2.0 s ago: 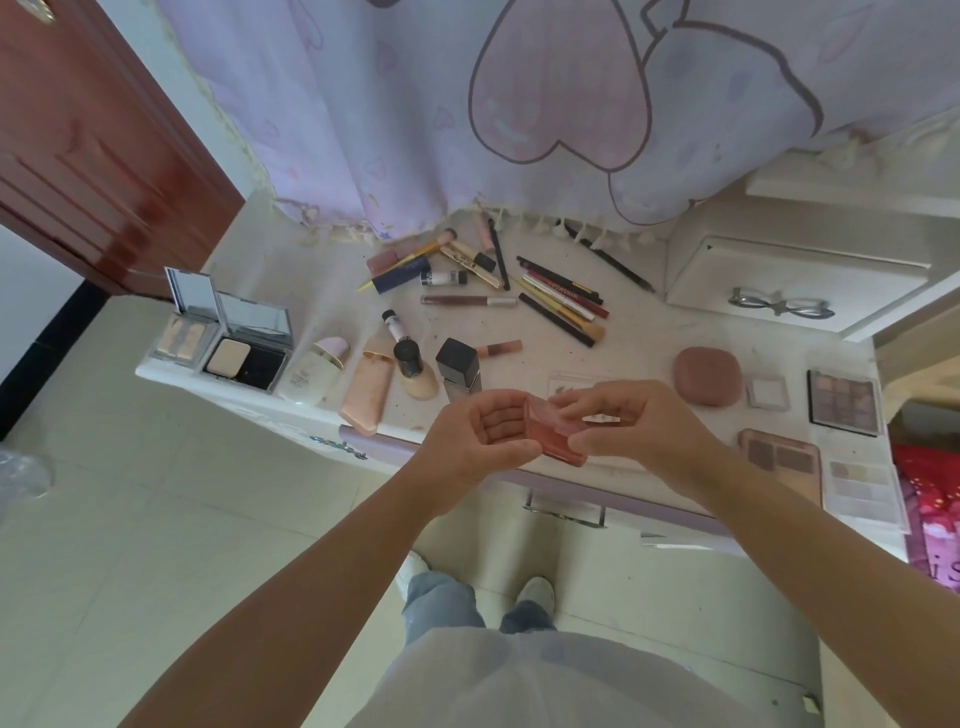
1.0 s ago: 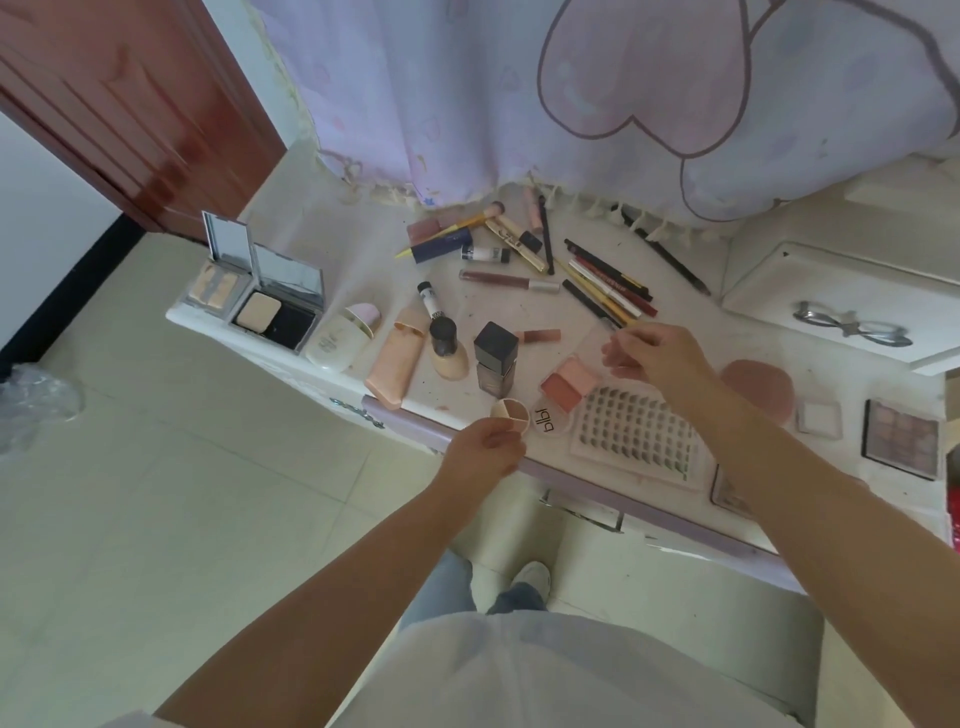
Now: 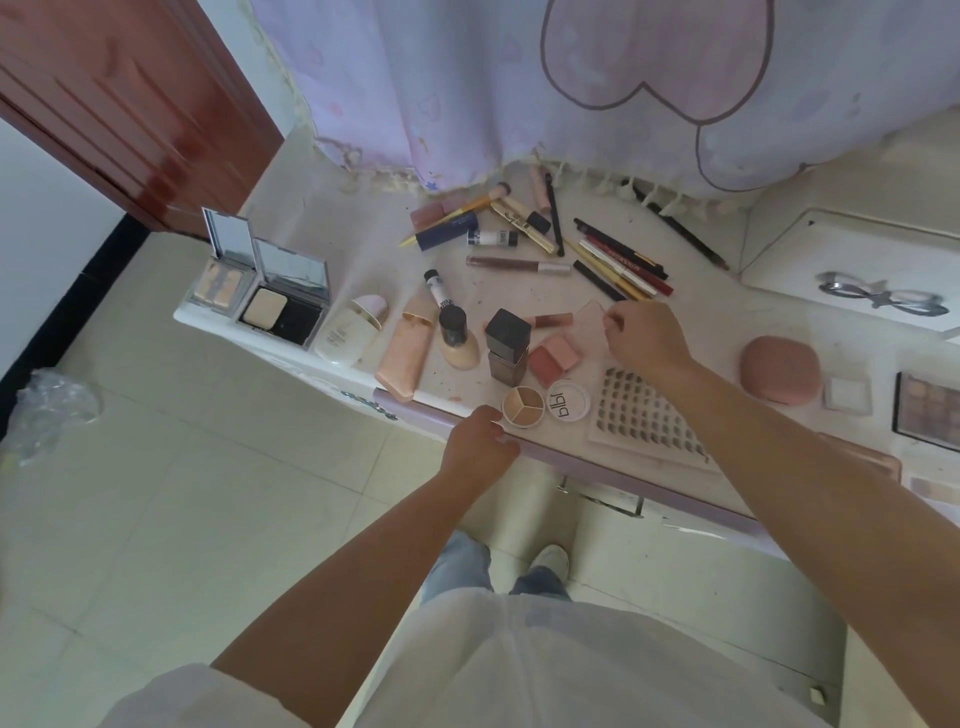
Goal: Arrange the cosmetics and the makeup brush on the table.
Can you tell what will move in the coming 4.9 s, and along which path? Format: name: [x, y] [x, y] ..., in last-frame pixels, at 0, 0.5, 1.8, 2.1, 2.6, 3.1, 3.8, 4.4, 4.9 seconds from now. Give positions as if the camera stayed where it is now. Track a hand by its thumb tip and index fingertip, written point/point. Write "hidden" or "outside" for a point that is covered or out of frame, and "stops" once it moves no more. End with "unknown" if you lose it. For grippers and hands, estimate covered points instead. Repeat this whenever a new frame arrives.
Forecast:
clear false eyelash case: [648, 417] [648, 417] [648, 417] [648, 417] [648, 417] [654, 427] [681, 415] [726, 377] hidden
left hand: [509, 438]/[497, 411] [509, 440]/[496, 412] [519, 430]/[510, 404] [514, 430]/[513, 407] [507, 437]/[500, 410] [548, 433]/[553, 411] [572, 423]/[565, 406] [608, 376]/[609, 372] [843, 89]/outside
right hand: [609, 316]/[605, 323] [613, 317]/[601, 317] [570, 461]/[589, 416] [565, 449]/[586, 408] [580, 459]/[601, 409] [643, 471]/[638, 363] [647, 466]/[657, 359] [665, 434]/[684, 298] [873, 244]/outside

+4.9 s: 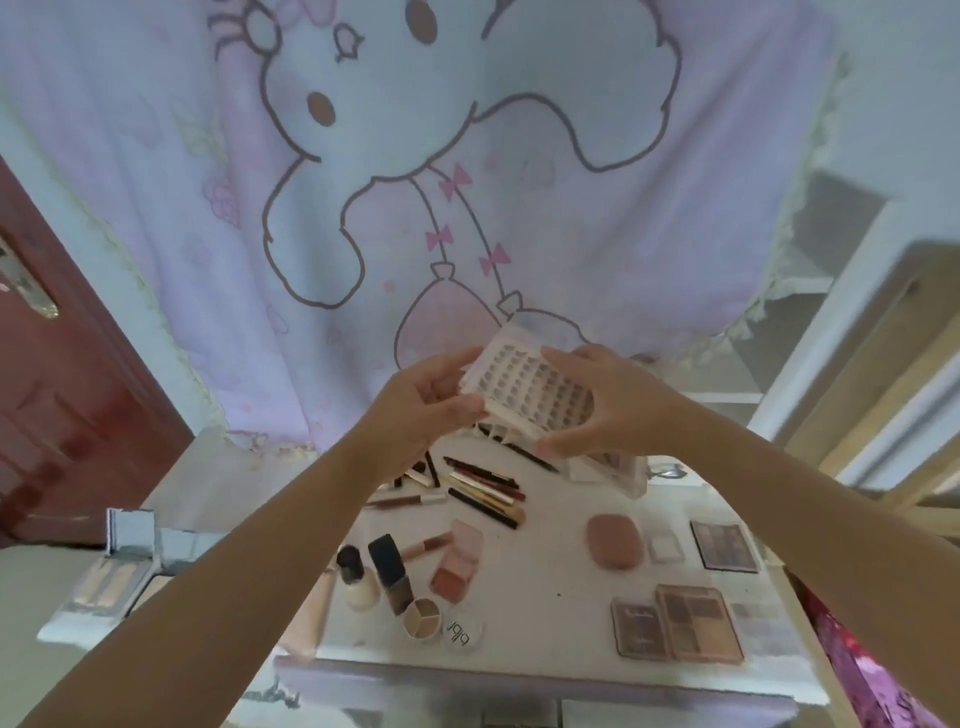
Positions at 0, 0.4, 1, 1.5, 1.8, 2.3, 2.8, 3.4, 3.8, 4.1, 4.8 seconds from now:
clear false eyelash case: [546, 399] [534, 394] [490, 423] [501, 504] [537, 569] [537, 620] [554, 619] stops
small red four-pan eyeshadow palette: [639, 629] [639, 629] [639, 629] [639, 629] [639, 629] [639, 629] [639, 629] [634, 601] [663, 490] [684, 417] [689, 377]
left hand: [487, 403]/[495, 349] [471, 369]/[497, 339] [450, 383]/[476, 356] [458, 465]/[472, 443] [481, 557]/[486, 533] [489, 667]/[474, 656] [492, 665]/[487, 671] [596, 602]/[579, 583] [650, 501]/[653, 468] [670, 410]/[658, 407] [657, 397]/[660, 365]
right hand: [523, 458]/[532, 341] [506, 431]/[524, 341] [474, 449]/[516, 371] [575, 447]/[564, 451] [631, 478]/[630, 499] [549, 506]/[549, 521] [572, 519]/[555, 494] [654, 631]/[630, 581] [695, 510]/[670, 471] [692, 450]/[684, 406] [704, 410]/[717, 362]

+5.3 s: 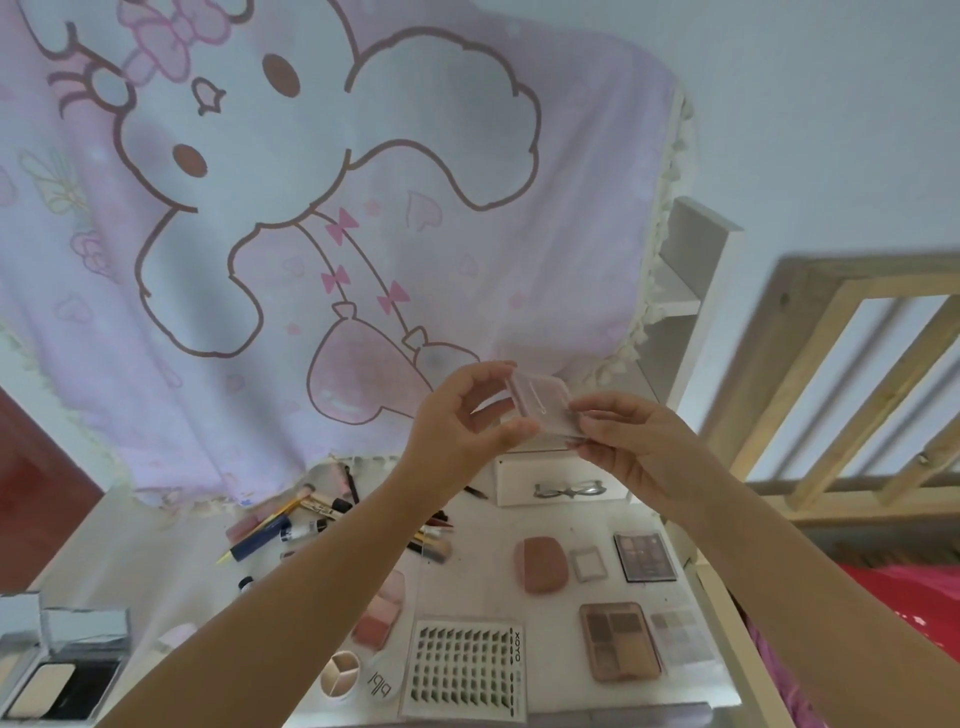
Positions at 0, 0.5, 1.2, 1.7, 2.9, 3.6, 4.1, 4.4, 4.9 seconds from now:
small red four-pan eyeshadow palette: [546, 405] [559, 414] [551, 410] [554, 410] [572, 381] [627, 394] [574, 490] [547, 610] [557, 656]
left hand: [528, 425]/[518, 376] [525, 412]/[540, 388] [534, 418]/[541, 406] [530, 431]/[523, 388] [560, 402]/[544, 349] [585, 421]/[608, 371] [529, 519]/[554, 463] [527, 643]/[525, 600] [539, 698]/[532, 671]
right hand: [574, 426]/[566, 412] [580, 410]/[575, 408] [554, 422]/[538, 415] [555, 445]/[562, 394] [580, 410]/[593, 386] [621, 372]/[611, 376] [607, 403]/[595, 445] [568, 541]/[567, 565] [569, 603]/[569, 617]

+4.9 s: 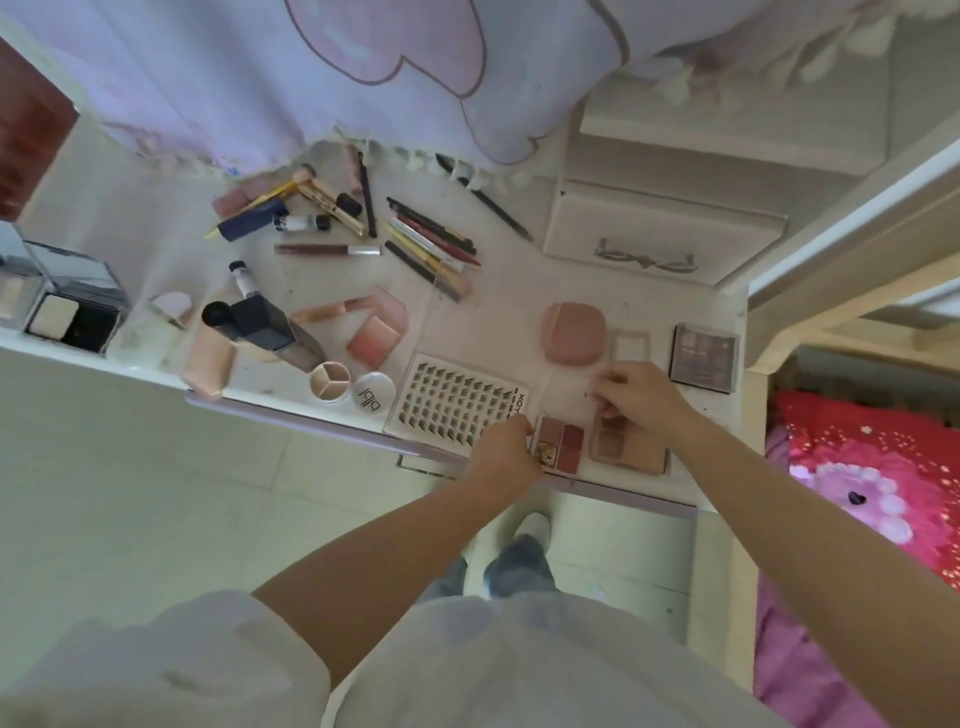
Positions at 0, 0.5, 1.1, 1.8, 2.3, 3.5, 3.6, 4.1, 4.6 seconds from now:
small red four-pan eyeshadow palette: [558, 441] [566, 447] [584, 458] stops
brown contour palette with tinted lid: [630, 440] [630, 440] [633, 426] [674, 426] hidden [682, 509] [675, 508] [686, 486] [720, 477]
left hand: [527, 458]/[529, 431] [527, 445]/[523, 431] [546, 429]/[543, 401] [574, 441]/[569, 392] [824, 465]/[832, 258] [599, 500]/[594, 452] [601, 506]/[589, 459] [585, 469]/[582, 445] [587, 463]/[586, 447]
right hand: [593, 384]/[587, 397] [604, 368]/[590, 360] [619, 460]/[613, 379] [631, 450]/[623, 358] [876, 479]/[820, 309] [690, 375]/[666, 385] [679, 381]/[657, 386] [679, 380]/[664, 366] [702, 483]/[702, 427]

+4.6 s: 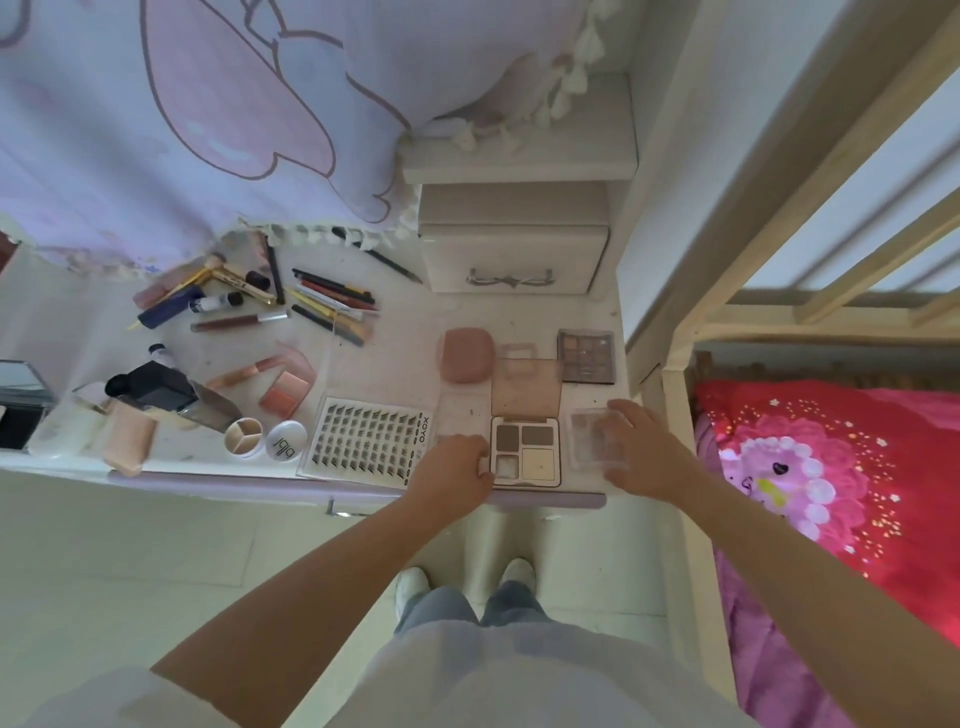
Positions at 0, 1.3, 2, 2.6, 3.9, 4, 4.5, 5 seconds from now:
white nine-pan glitter palette: [597, 440] outside outside outside outside outside outside outside
left hand: [482, 465]/[485, 451] outside/[618, 1] outside outside outside outside outside outside
right hand: [601, 467]/[594, 416] [806, 81]/outside outside unknown

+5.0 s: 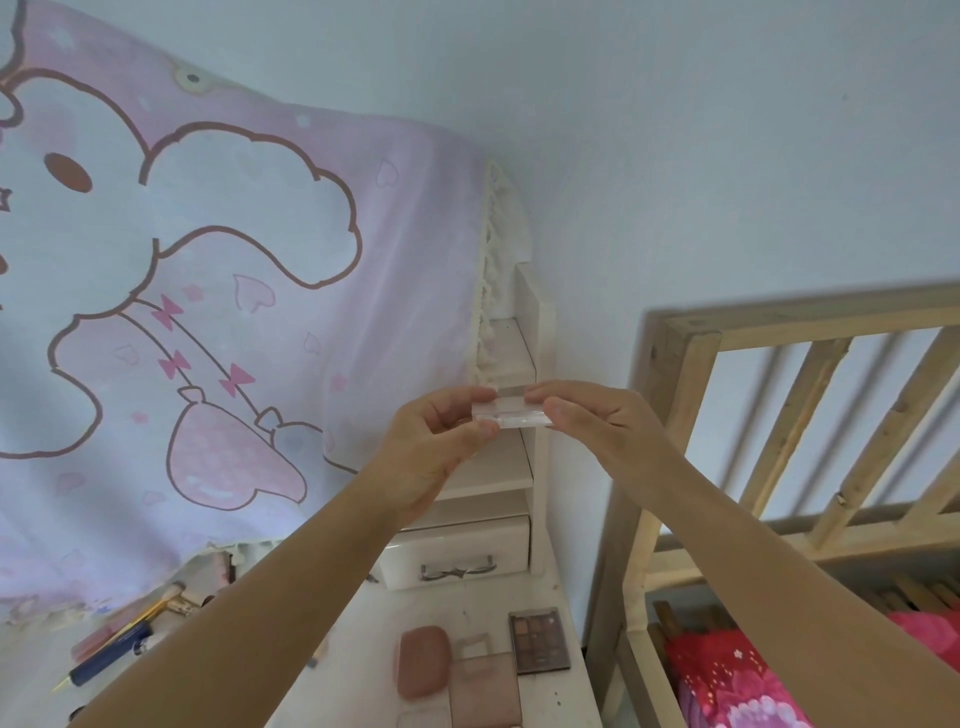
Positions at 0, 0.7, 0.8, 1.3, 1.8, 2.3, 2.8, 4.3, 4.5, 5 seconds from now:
white nine-pan glitter palette: [513, 411] [544, 468] [529, 435] [526, 432] [554, 467] [559, 477] [558, 508] outside outside outside
left hand: [496, 428]/[502, 398] [507, 442]/[518, 427] [499, 428]/[501, 421] [505, 475]/[497, 382] [527, 521]/[530, 427] [529, 521]/[536, 450] [533, 560]/[541, 468] outside outside outside
right hand: [531, 397]/[517, 407] [546, 421]/[534, 417] [551, 409]/[551, 391] [550, 417]/[550, 413] [573, 516]/[536, 438] [564, 516]/[541, 445] [561, 482]/[544, 468] outside/[578, 713] [588, 727]/[576, 707] [547, 670]/[530, 619]

